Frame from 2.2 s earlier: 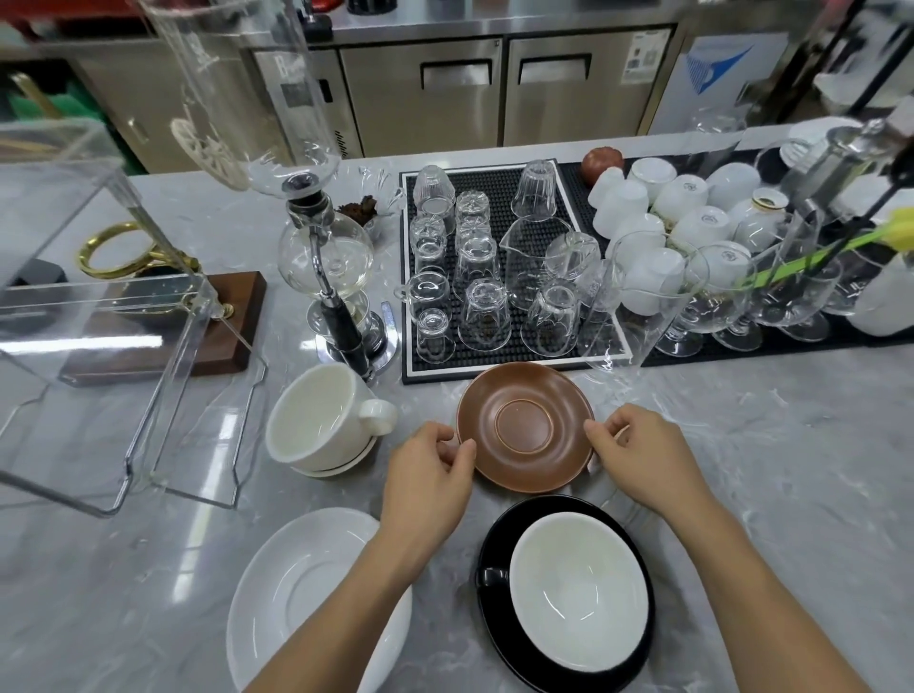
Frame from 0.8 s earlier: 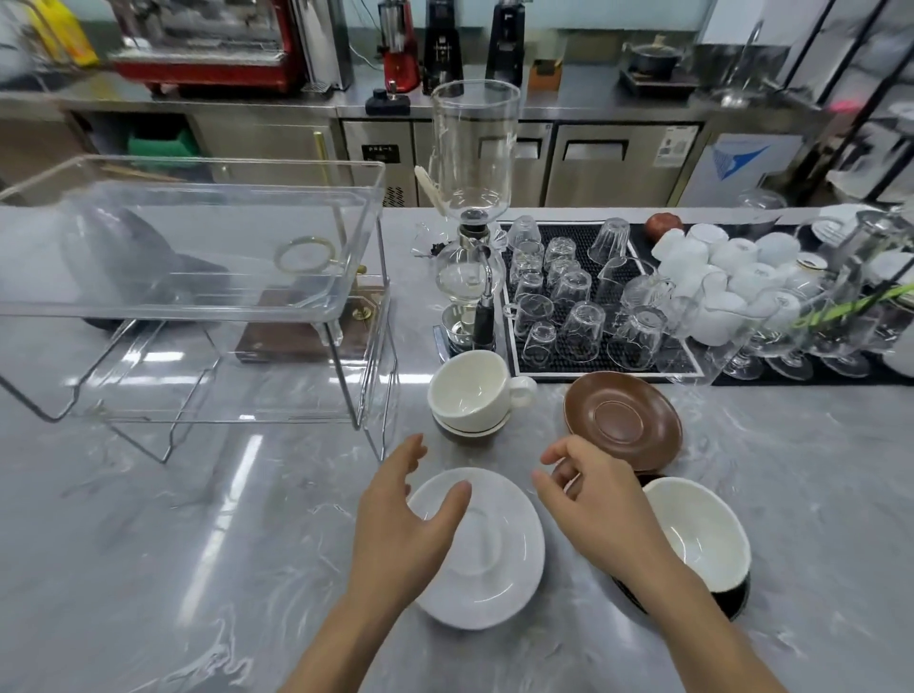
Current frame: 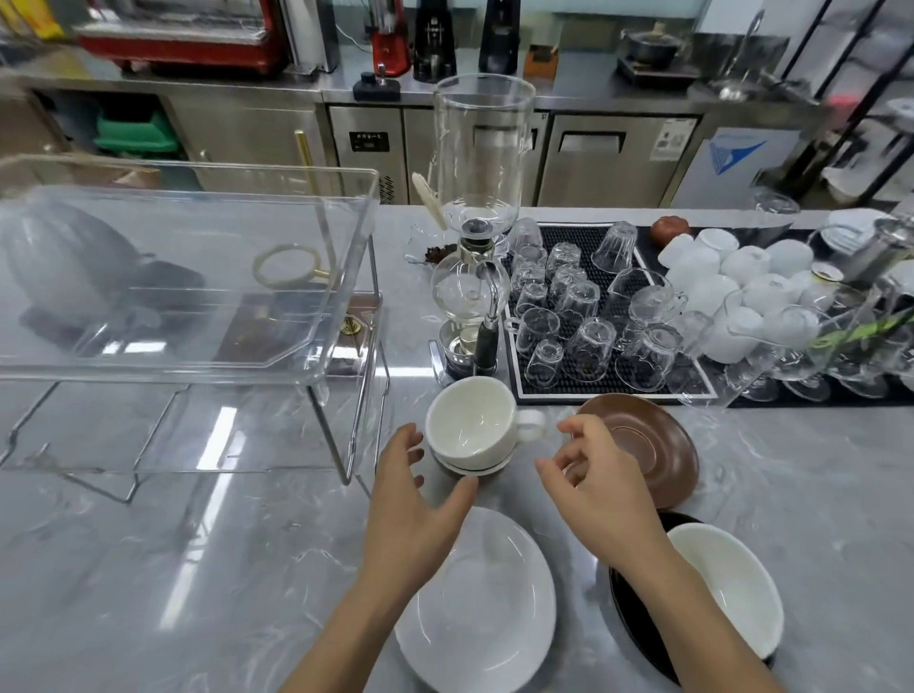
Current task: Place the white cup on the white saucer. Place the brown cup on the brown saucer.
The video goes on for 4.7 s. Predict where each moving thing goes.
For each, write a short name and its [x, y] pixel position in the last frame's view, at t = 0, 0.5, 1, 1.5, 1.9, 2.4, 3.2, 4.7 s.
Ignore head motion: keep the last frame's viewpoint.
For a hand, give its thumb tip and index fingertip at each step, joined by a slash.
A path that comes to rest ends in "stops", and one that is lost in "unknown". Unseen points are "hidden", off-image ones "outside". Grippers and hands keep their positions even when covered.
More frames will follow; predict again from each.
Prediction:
white cup: [473, 423] [473, 420] [478, 427] [476, 489] [471, 551] [474, 576] [476, 581] [477, 591]
left hand: [476, 477]/[420, 421] [501, 467]/[426, 390] [503, 481]/[441, 402] [499, 564]/[440, 467] [489, 640]/[435, 528] [485, 667]/[440, 557] [491, 660]/[440, 540] [472, 532]/[429, 463]
right hand: [538, 460]/[554, 429] [527, 420]/[525, 424] [543, 429]/[535, 439] [549, 510]/[539, 523] [540, 580]/[537, 603] [540, 611]/[542, 639] [535, 621]/[537, 652] [535, 522]/[541, 512]

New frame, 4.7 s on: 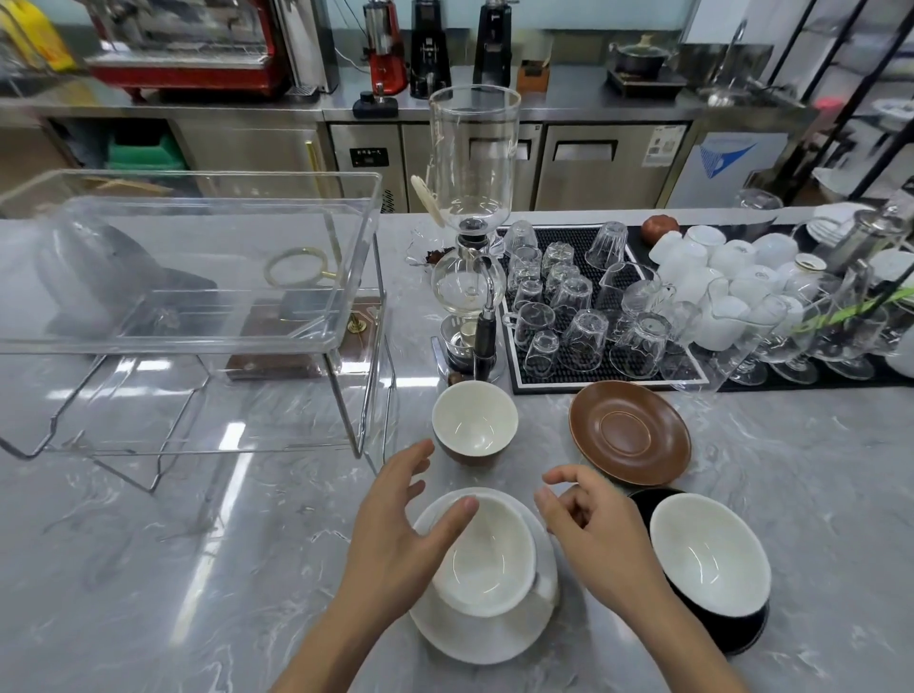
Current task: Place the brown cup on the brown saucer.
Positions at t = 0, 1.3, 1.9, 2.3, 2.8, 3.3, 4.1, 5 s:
brown cup with white inside: [474, 421] [474, 406] [479, 399] [523, 411] [613, 429] [669, 394] [662, 384] [649, 404]
left hand: [475, 499]/[434, 441] [490, 441]/[464, 391] [502, 435]/[464, 378] [539, 457]/[494, 378] [595, 445]/[570, 386] [633, 381]/[622, 355] [636, 367]/[634, 361] [625, 385]/[628, 383]
right hand: [534, 493]/[540, 484] [466, 458]/[480, 392] [466, 452]/[485, 378] [510, 471]/[533, 387] [595, 496]/[627, 400] [664, 458]/[679, 356] [681, 427]/[670, 363] [675, 447]/[653, 381]

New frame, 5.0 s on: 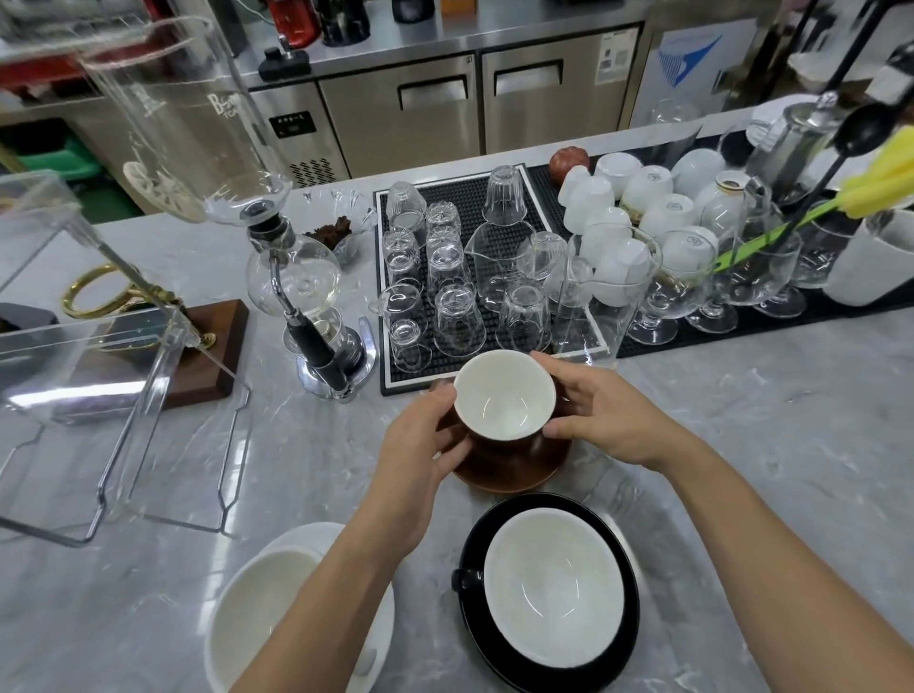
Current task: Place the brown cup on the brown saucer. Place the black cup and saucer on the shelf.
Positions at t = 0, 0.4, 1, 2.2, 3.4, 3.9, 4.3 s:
brown cup with white inside: [504, 399] [502, 407] [500, 409] [493, 436] stops
black cup with white inside: [553, 587] [553, 587] [553, 587] [553, 587] [550, 587] [555, 595] [473, 612]
black saucer: [547, 599] [547, 599] [547, 599] [547, 599] [550, 594] [551, 576] [484, 571]
left hand: [456, 388]/[473, 380] [457, 400]/[471, 390] [453, 396]/[457, 388] [445, 583]/[443, 540] [516, 618]/[485, 596] [512, 659]/[476, 587] outside/[384, 606]
right hand: [549, 441]/[527, 363] [545, 448]/[523, 371] [539, 445]/[518, 375] [612, 524]/[604, 486] [594, 562]/[595, 571] [608, 563]/[606, 552] [541, 562]/[539, 537]

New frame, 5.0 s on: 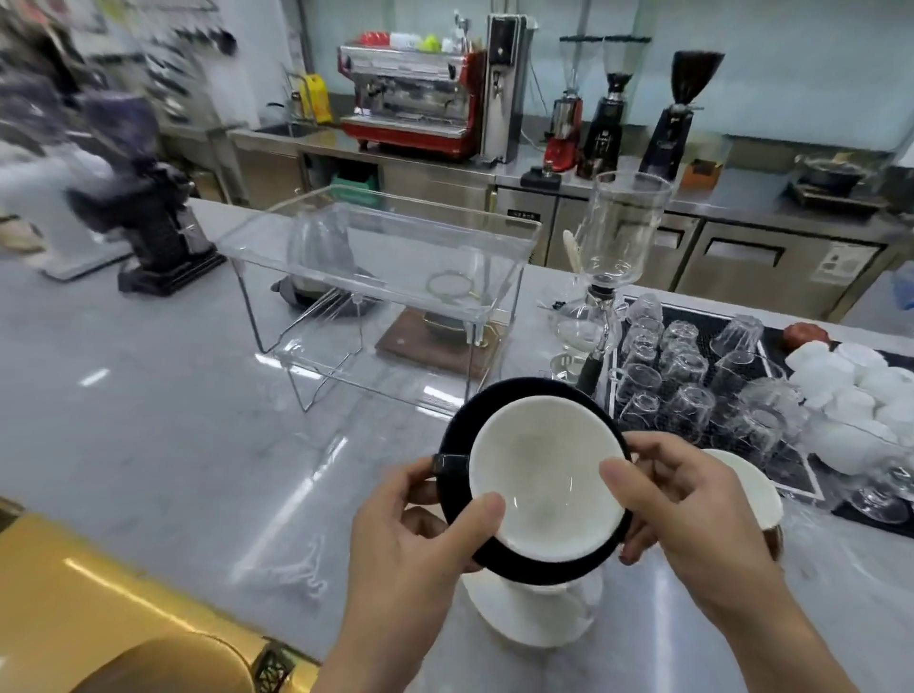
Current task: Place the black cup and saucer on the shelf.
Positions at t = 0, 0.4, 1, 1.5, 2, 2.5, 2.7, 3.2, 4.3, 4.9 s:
black cup with white inside: [547, 477] [428, 332] [313, 88] [321, 113] [334, 166] [346, 183] [348, 181] [344, 180] hidden [342, 182]
black saucer: [534, 483] [437, 352] [345, 163] [341, 169] [351, 210] [360, 225] [361, 223] stops
left hand: [504, 518]/[472, 464] [360, 376]/[350, 331] [261, 100]/[266, 133] [280, 97]/[260, 128] [303, 148]/[277, 165] [315, 171]/[291, 177] [317, 169]/[295, 177] [311, 168]/[290, 168] [388, 112]/[374, 115] [591, 209]/[585, 172]
right hand: [598, 470]/[598, 440] [495, 316]/[500, 299] [358, 71]/[385, 135] [350, 94]/[386, 152] [364, 154]/[395, 206] [374, 173]/[403, 215] [375, 170]/[403, 212] [370, 171]/[403, 212] [421, 146]/[450, 141] [597, 236]/[627, 181]

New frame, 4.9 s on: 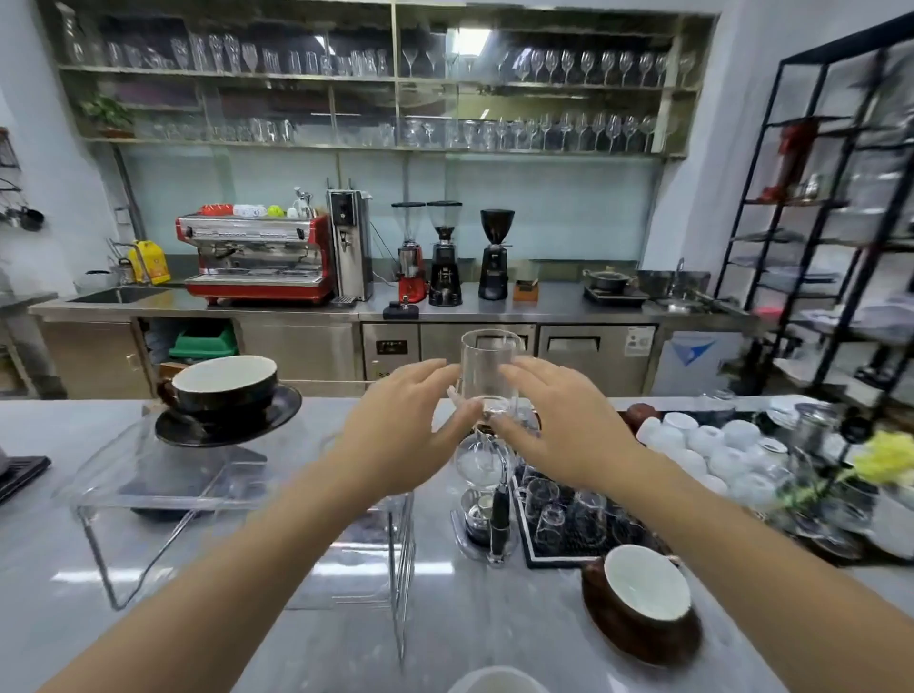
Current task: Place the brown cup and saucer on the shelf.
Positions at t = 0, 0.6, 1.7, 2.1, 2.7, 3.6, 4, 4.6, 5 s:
brown saucer: [640, 620] [640, 620] [640, 620] [651, 629] [647, 628] [620, 531] [590, 488] [427, 425] [346, 412]
brown cup with white inside: [646, 589] [646, 589] [646, 589] [645, 589] [645, 589] [633, 512] [605, 481] [444, 411] [349, 377]
left hand: [482, 397]/[466, 360] [545, 497]/[529, 476] [625, 580]/[573, 569] [622, 593]/[596, 604] [622, 589]/[594, 603] [598, 524]/[571, 511] [568, 499]/[539, 475] [394, 441]/[380, 419] [306, 402]/[294, 404]
right hand: [490, 412]/[498, 359] [590, 524]/[592, 487] [677, 585]/[690, 595] [681, 586]/[681, 595] [675, 600]/[683, 617] [668, 538]/[675, 513] [643, 505]/[648, 473] [498, 426]/[498, 390] [394, 371]/[401, 374]

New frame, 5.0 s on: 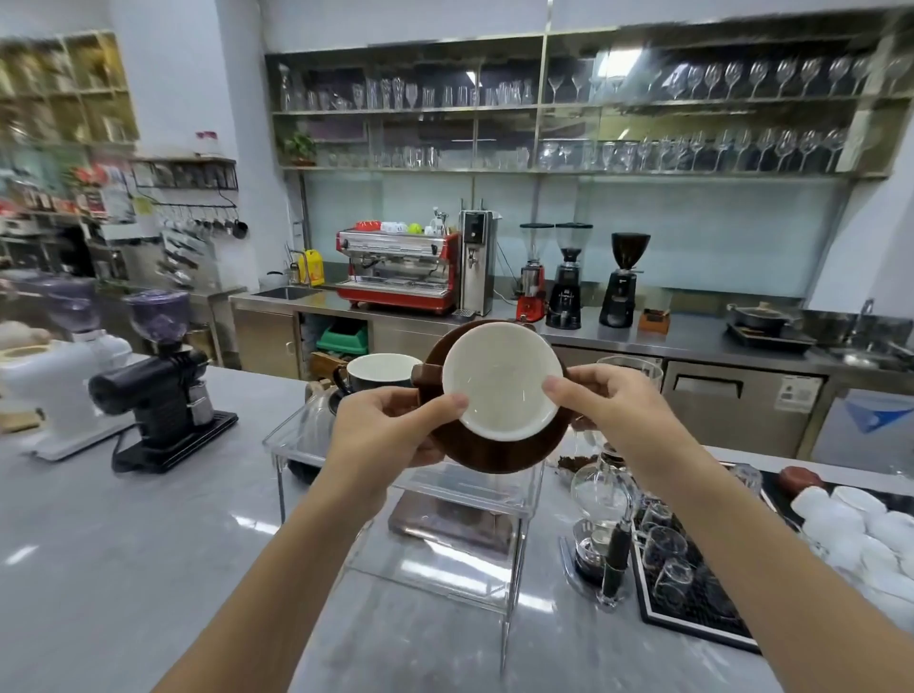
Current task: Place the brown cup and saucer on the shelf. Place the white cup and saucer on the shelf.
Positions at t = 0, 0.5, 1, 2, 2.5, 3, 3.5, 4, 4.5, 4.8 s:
brown saucer: [496, 414] [480, 444] stops
brown cup with white inside: [500, 383] [480, 403] [479, 411] [476, 416] stops
left hand: [463, 399]/[450, 400] [450, 409]/[432, 432] [452, 410]/[434, 441] [452, 399]/[428, 447] [451, 398]/[416, 449] [431, 383]/[426, 421] [527, 557]/[517, 517] outside/[568, 652] outside outside
right hand: [541, 383]/[544, 387] [513, 389]/[534, 420] [512, 394]/[530, 424] [507, 393]/[524, 429] [501, 384]/[520, 429] [529, 386]/[530, 393] [566, 545]/[561, 490] outside/[606, 638] outside outside

